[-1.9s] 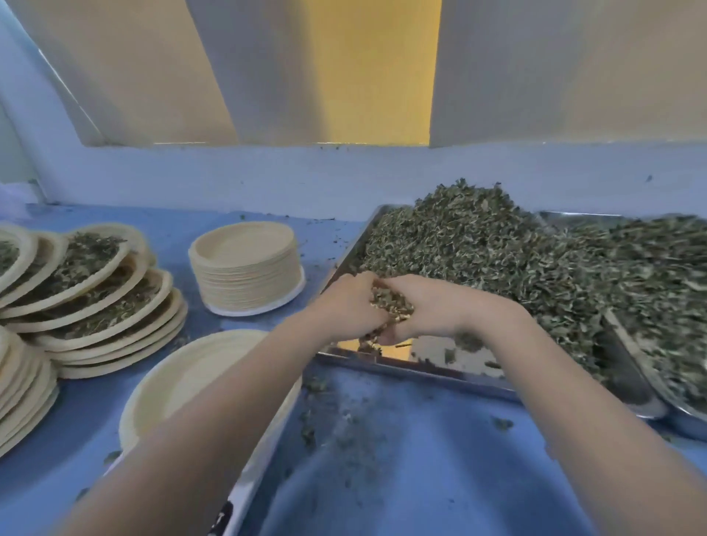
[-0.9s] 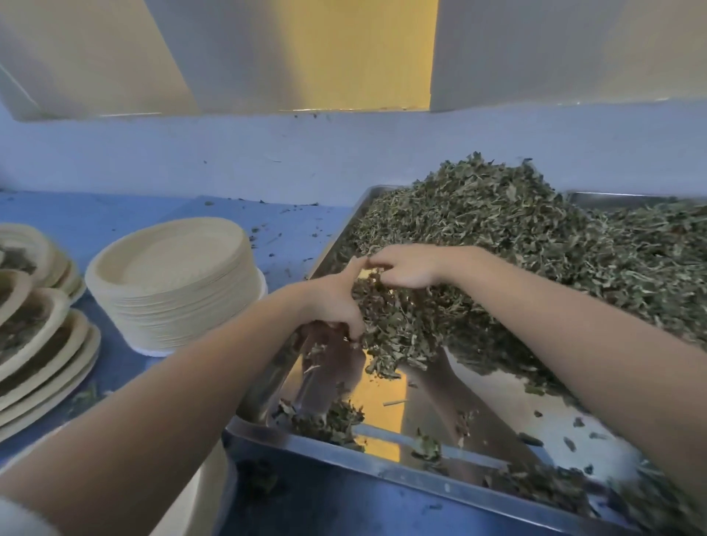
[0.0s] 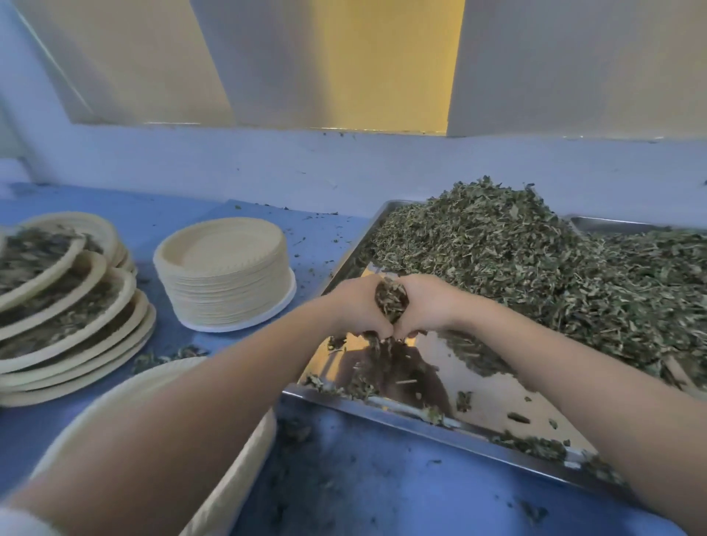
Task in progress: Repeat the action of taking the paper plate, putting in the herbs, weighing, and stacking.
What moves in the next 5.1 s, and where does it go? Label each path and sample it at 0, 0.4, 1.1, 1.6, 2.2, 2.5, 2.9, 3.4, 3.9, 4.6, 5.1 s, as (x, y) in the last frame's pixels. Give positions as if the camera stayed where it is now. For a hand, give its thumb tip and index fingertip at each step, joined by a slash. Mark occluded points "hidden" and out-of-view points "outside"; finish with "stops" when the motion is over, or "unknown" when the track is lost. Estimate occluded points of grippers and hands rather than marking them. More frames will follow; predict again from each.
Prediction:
beige paper plate: (155, 442) (155, 442) (155, 442) (155, 442) (155, 442) (181, 437) (19, 350) outside outside outside outside
handful of dried herbs: (390, 300) (244, 291) (133, 469) (133, 469) (133, 469) (151, 454) outside outside outside outside outside
left hand: (387, 332)/(384, 311) (246, 352)/(249, 311) (111, 394)/(133, 368) (129, 383)/(141, 371) (142, 378)/(158, 358) (104, 406)/(131, 388) outside outside outside (142, 236)/(145, 181) (190, 253)/(190, 242)
right hand: (392, 336)/(389, 320) (257, 345)/(259, 326) (111, 416)/(129, 359) (122, 400)/(125, 372) (120, 428)/(154, 348) outside/(193, 354) (57, 432)/(97, 257) outside outside (150, 216)/(136, 170) (272, 241)/(279, 247)

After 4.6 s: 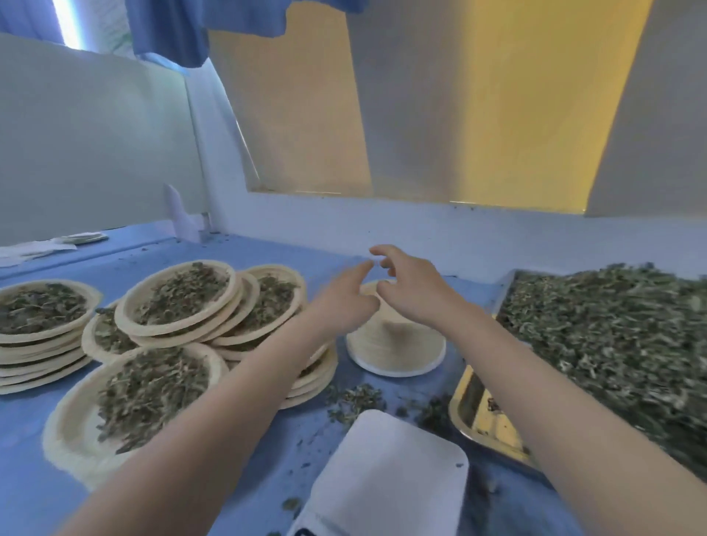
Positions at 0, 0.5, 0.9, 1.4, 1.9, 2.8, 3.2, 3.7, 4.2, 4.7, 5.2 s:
beige paper plate: (386, 302) (402, 303) (396, 301) (400, 325) (384, 450) (392, 449) stops
handful of dried herbs: hidden hidden hidden hidden hidden hidden hidden hidden outside outside (525, 368)
left hand: (375, 296)/(372, 255) (371, 306)/(365, 296) (354, 302)/(353, 298) (335, 323)/(352, 315) (320, 451)/(331, 406) (330, 442)/(300, 423) (397, 431)/(379, 387) (675, 432)/(647, 373) outside outside (519, 418)/(512, 366)
right hand: (381, 282)/(370, 248) (440, 304)/(449, 310) (444, 302)/(443, 302) (459, 323)/(465, 344) (452, 438)/(479, 465) (437, 415)/(455, 397) (436, 412)/(452, 389) (676, 419)/(689, 381) outside outside (518, 400)/(504, 346)

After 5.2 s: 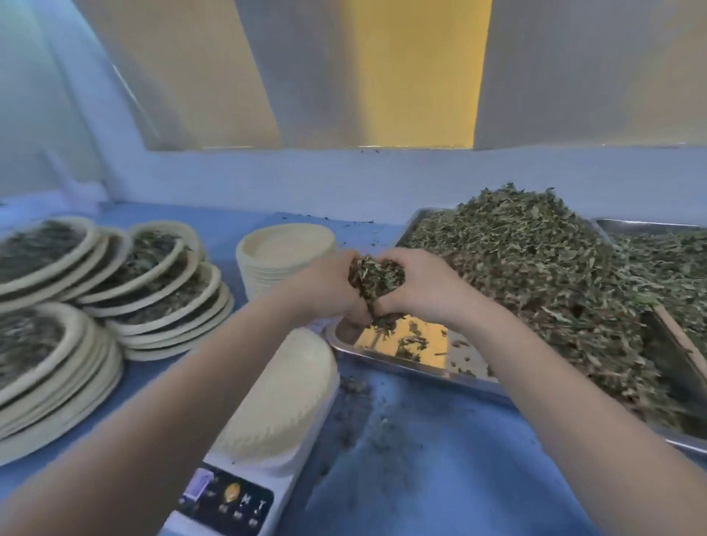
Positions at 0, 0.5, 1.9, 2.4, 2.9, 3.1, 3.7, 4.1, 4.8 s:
beige paper plate: (276, 392) (276, 392) (254, 378) outside outside outside outside outside hidden
handful of dried herbs: (376, 279) (258, 376) (246, 373) outside outside outside outside outside hidden
left hand: (369, 323)/(370, 280) (236, 358)/(249, 295) (185, 355)/(211, 344) outside outside outside outside outside (254, 243)/(259, 225)
right hand: (368, 307)/(362, 264) (250, 354)/(244, 301) (288, 448)/(277, 315) outside outside outside outside outside (297, 244)/(302, 227)

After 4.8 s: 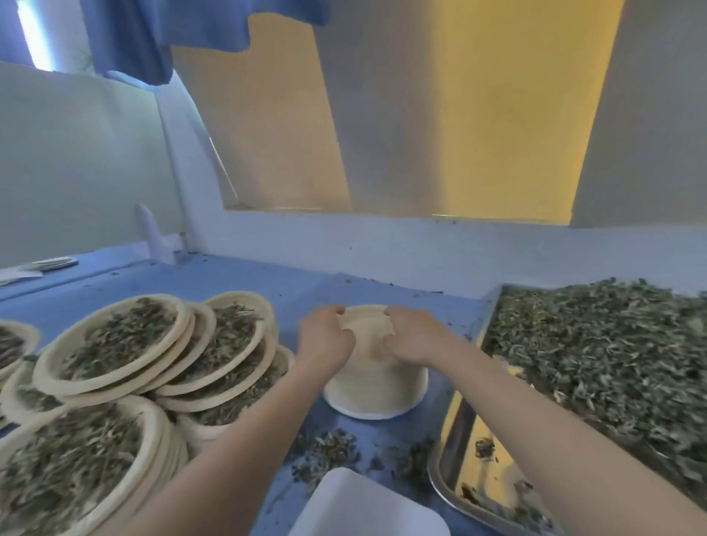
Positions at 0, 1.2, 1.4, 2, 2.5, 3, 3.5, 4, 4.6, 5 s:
beige paper plate: (368, 329) (364, 410) (361, 520) (349, 531) (357, 534) stops
left hand: (339, 333)/(343, 310) (280, 408)/(292, 416) (266, 521)/(288, 521) (263, 500)/(281, 500) (249, 517)/(263, 516) (399, 482)/(401, 437) outside/(637, 447) (703, 509)/outside outside outside
right hand: (385, 337)/(388, 314) (435, 403)/(433, 385) (432, 510)/(456, 529) (398, 476)/(415, 435) (386, 484)/(410, 445) (397, 480)/(417, 419) outside outside outside outside

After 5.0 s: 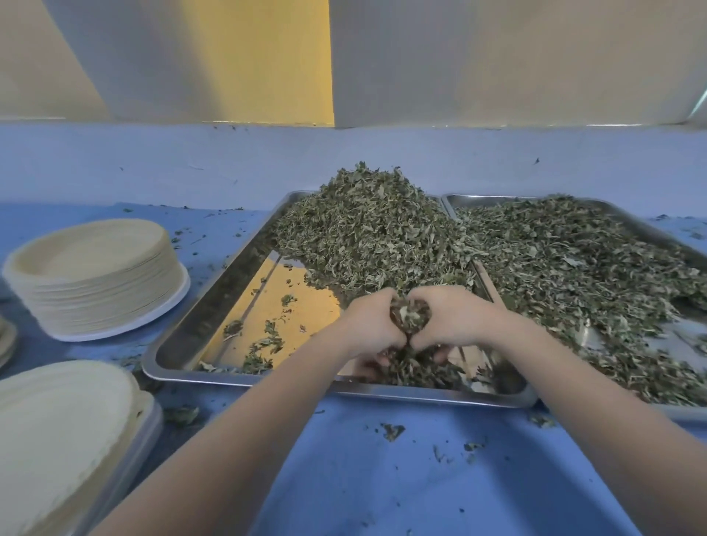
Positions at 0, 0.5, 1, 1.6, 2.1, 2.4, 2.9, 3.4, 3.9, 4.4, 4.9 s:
beige paper plate: (55, 442) (55, 442) (55, 442) (55, 442) (38, 445) (19, 447) outside hidden hidden hidden hidden
handful of dried herbs: (409, 315) (209, 252) outside outside outside outside hidden hidden hidden hidden hidden
left hand: (404, 344)/(404, 319) (201, 290)/(218, 270) outside outside outside outside unknown
right hand: (411, 349)/(403, 324) (209, 289)/(204, 254) outside outside outside/(25, 363) outside unknown

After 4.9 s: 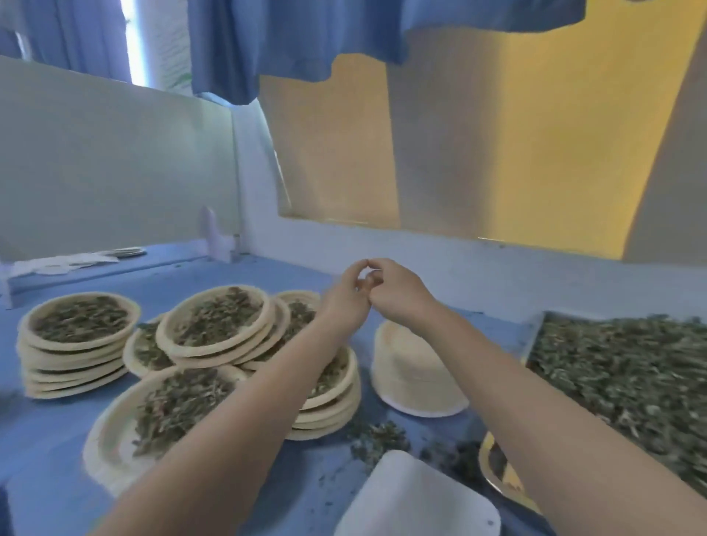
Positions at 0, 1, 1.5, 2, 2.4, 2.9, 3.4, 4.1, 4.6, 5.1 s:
beige paper plate: (412, 341) (430, 321) (423, 471) (417, 495) stops
left hand: (368, 282)/(370, 260) (383, 311)/(384, 304) (359, 457)/(368, 420) (366, 441)/(353, 443) (339, 445)/(349, 464) (388, 448)/(370, 410) outside/(682, 450) outside outside outside/(705, 435)
right hand: (373, 291)/(364, 262) (479, 321)/(470, 321) (498, 478)/(487, 470) (461, 471)/(477, 449) (463, 462)/(473, 444) (458, 462)/(473, 431) (706, 501)/(696, 447) outside outside outside/(706, 455)

